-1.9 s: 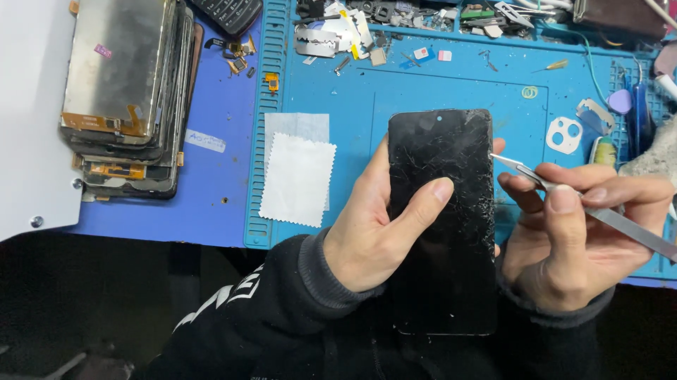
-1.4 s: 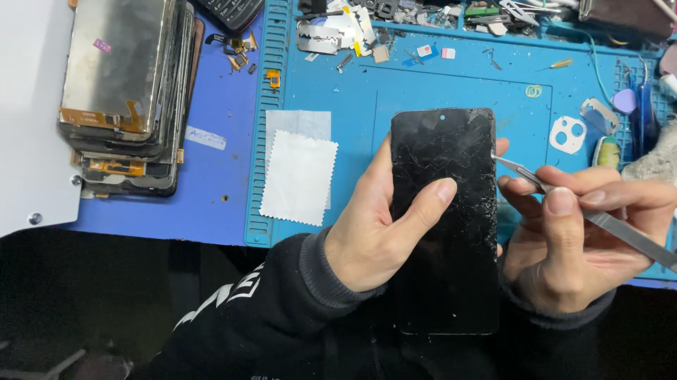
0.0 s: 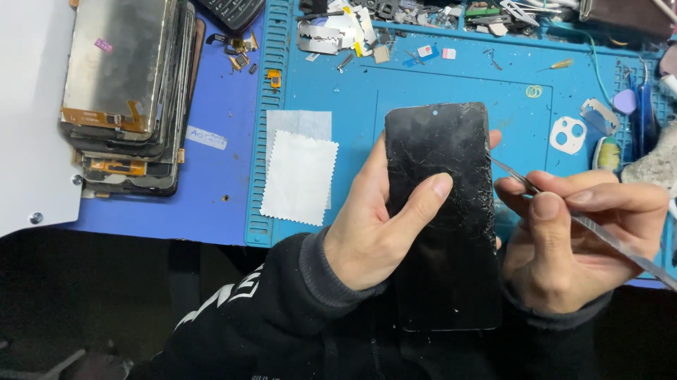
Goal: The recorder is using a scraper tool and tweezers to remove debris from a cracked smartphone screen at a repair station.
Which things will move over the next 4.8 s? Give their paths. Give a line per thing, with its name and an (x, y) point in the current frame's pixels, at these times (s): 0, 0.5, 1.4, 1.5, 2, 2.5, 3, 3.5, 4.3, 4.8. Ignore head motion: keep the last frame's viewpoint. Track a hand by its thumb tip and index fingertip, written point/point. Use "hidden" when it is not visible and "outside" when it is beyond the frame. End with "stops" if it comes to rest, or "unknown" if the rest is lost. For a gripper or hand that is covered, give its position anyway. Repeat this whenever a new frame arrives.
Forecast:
cracked black smartphone: (443, 216) (444, 217) (442, 215) (434, 200) (402, 177) (433, 206) (437, 221) (448, 219) (447, 226) (451, 217)
metal scalpel scraper: (587, 223) (588, 223) (591, 225) (595, 231) (563, 227) (574, 235) (628, 193) (617, 187) (605, 206) (607, 205)
left hand: (446, 180)/(455, 126) (448, 182)/(458, 132) (445, 179)/(454, 125) (431, 167)/(437, 114) (382, 143)/(382, 86) (427, 166)/(433, 111) (439, 185)/(454, 132) (451, 183)/(466, 136) (449, 193)/(460, 137) (459, 201)/(467, 142)
right hand: (549, 191)/(579, 200) (549, 187)/(576, 198) (556, 190)/(585, 198) (560, 189)/(592, 197) (506, 200)/(544, 175) (506, 198)/(501, 180) (610, 203)/(596, 186) (589, 182)/(611, 182) (563, 171)/(596, 181) (560, 170)/(591, 184)

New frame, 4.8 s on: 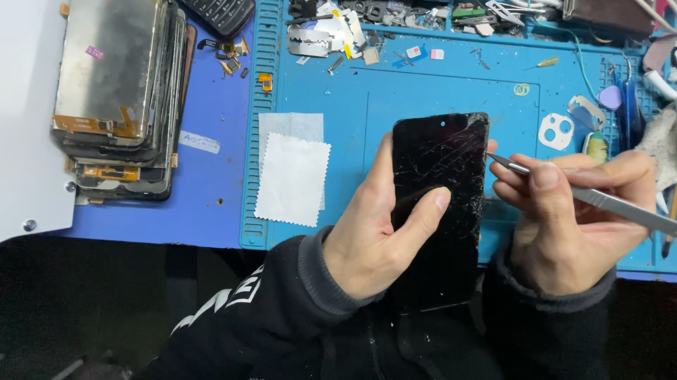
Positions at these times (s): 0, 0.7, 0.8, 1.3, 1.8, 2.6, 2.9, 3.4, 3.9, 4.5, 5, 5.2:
cracked black smartphone: (438, 213) (433, 227) (433, 228) (434, 225) (435, 226) (394, 178) (404, 179) (421, 188) (436, 217) (440, 223) (439, 214) (446, 216)
metal scalpel scraper: (592, 196) (588, 188) (589, 188) (590, 187) (595, 183) (554, 218) (529, 248) (562, 211) (669, 215) (665, 222) (631, 202) (650, 199)
left hand: (445, 197)/(451, 138) (437, 192)/(446, 137) (437, 194)/(445, 135) (441, 200)/(449, 144) (440, 200)/(443, 139) (375, 148)/(372, 88) (388, 148)/(384, 90) (407, 149)/(405, 75) (434, 177)/(450, 100) (449, 190)/(462, 109) (446, 184)/(460, 100) (453, 189)/(469, 102)
right hand: (545, 164)/(576, 176) (545, 167)/(567, 175) (547, 169)/(566, 177) (556, 167)/(568, 177) (564, 166)/(576, 174) (484, 184)/(509, 185) (467, 194)/(479, 180) (503, 180)/(494, 157) (570, 185)/(581, 171) (610, 175)/(621, 167) (581, 170)/(581, 161) (598, 170)/(621, 163)

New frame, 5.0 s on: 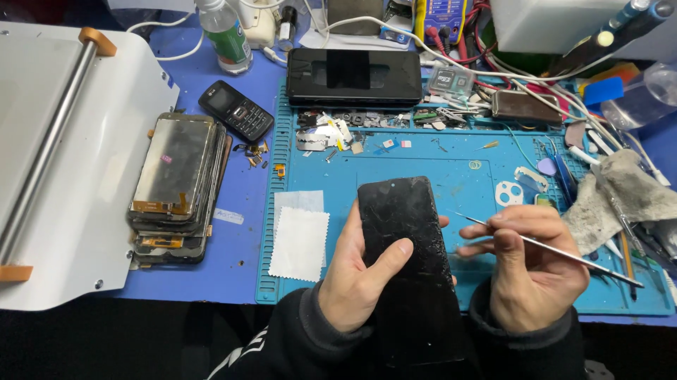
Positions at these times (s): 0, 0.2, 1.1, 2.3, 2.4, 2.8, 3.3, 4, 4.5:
cracked black smartphone: (410, 269) (415, 269) (415, 273) (415, 269) (414, 270) (415, 271) (410, 266) (409, 268) (405, 256)
left hand: (408, 243)/(407, 191) (413, 245)/(412, 190) (412, 248)/(413, 191) (413, 245)/(414, 189) (413, 245)/(414, 190) (413, 245)/(415, 190) (407, 242)/(406, 187) (404, 244)/(404, 188) (398, 234)/(396, 180)
right hand: (503, 228)/(505, 224) (513, 226)/(528, 220) (509, 229)/(519, 229) (511, 227)/(518, 226) (509, 228)/(516, 227) (508, 229)/(514, 226) (566, 236)/(521, 234) (561, 233)/(515, 238) unknown

